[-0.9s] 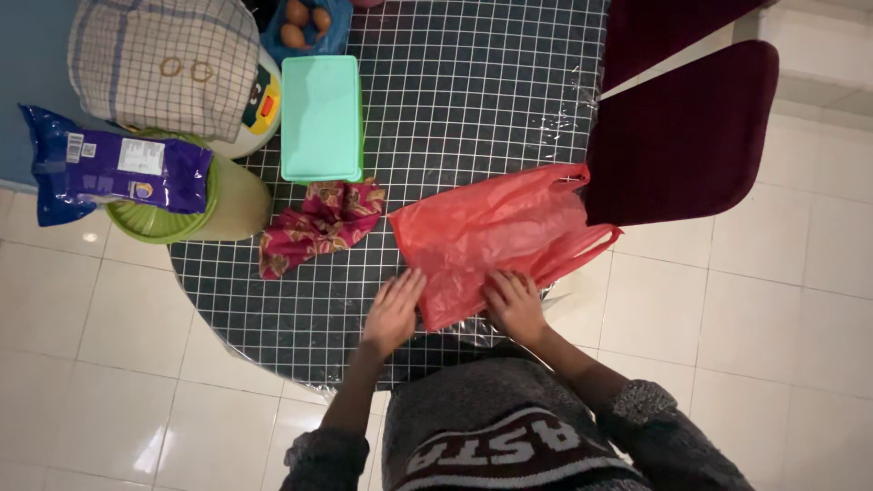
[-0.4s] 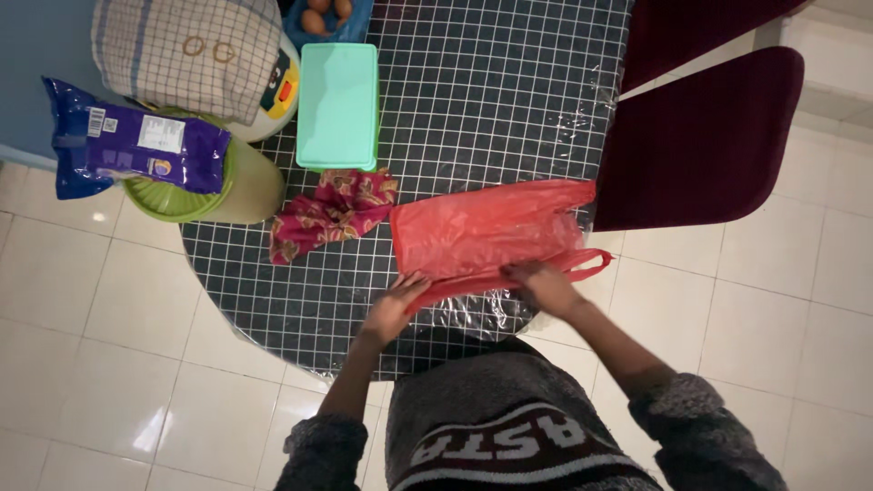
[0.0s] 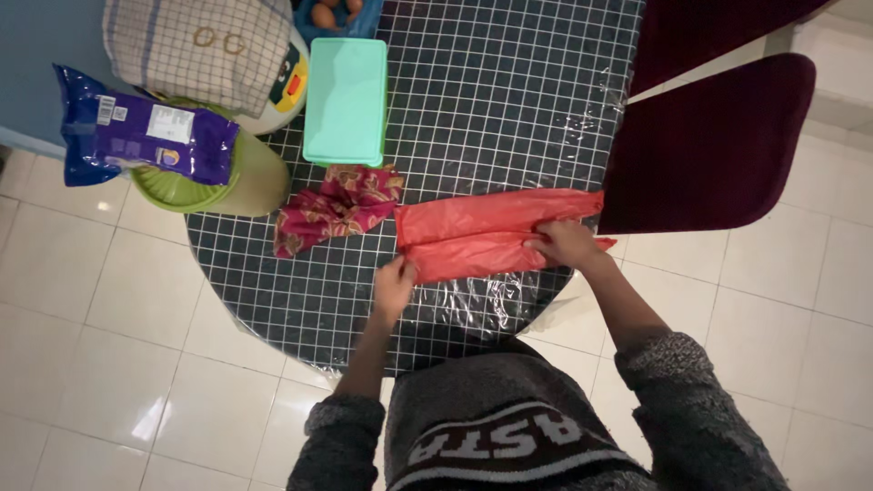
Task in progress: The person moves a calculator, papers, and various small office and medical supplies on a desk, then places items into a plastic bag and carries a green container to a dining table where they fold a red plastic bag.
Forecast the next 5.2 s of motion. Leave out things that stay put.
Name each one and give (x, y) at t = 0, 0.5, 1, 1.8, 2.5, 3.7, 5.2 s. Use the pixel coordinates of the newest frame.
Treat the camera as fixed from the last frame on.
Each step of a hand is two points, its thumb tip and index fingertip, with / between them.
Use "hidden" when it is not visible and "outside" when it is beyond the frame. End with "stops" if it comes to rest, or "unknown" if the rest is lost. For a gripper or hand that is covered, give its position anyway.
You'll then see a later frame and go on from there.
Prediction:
red plastic bag: (488, 235) (490, 225) (488, 215) (490, 209) (493, 238) (466, 247) (495, 242)
left hand: (413, 258)/(413, 264) (433, 288)/(428, 247) (413, 224)/(407, 223) (406, 203)/(395, 207) (497, 266)/(512, 241) (451, 306)/(461, 275) (475, 279)/(483, 240)
right hand: (526, 244)/(538, 239) (501, 283)/(490, 238) (509, 213)/(514, 215) (524, 201)/(526, 175) (548, 248)/(542, 260) (482, 286)/(484, 281) (503, 279)/(497, 245)

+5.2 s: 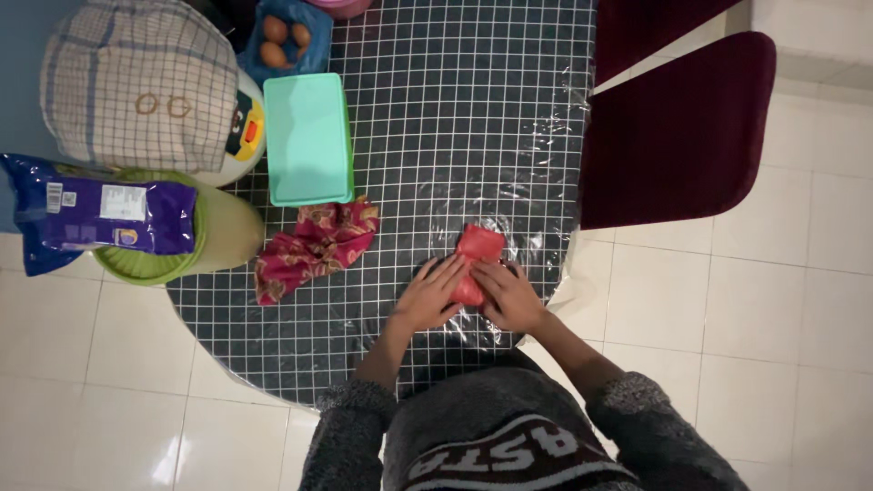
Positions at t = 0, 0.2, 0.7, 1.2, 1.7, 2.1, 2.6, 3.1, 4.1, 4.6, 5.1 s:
red plastic bag: (475, 263) (474, 267) (481, 263) (399, 258) (315, 270) (300, 262) (271, 236) (199, 199) (96, 75) (98, 75) (74, 75)
left hand: (460, 302)/(462, 262) (467, 297)/(465, 263) (475, 250)/(450, 247) (384, 258)/(375, 256) (281, 268)/(296, 265) (270, 253)/(286, 253) (250, 232)/(267, 234) (119, 183)/(138, 184) (140, 108)/(101, 68) (136, 114)/(93, 68) (71, 110)/(5, 56)
right hand: (488, 300)/(476, 268) (477, 304)/(472, 267) (483, 259)/(494, 247) (410, 232)/(419, 220) (310, 239)/(316, 238) (299, 233)/(302, 227) (269, 221)/(281, 215) (216, 155)/(225, 157) (150, 112)/(96, 55) (135, 93)/(108, 54) (117, 29)/(109, 10)

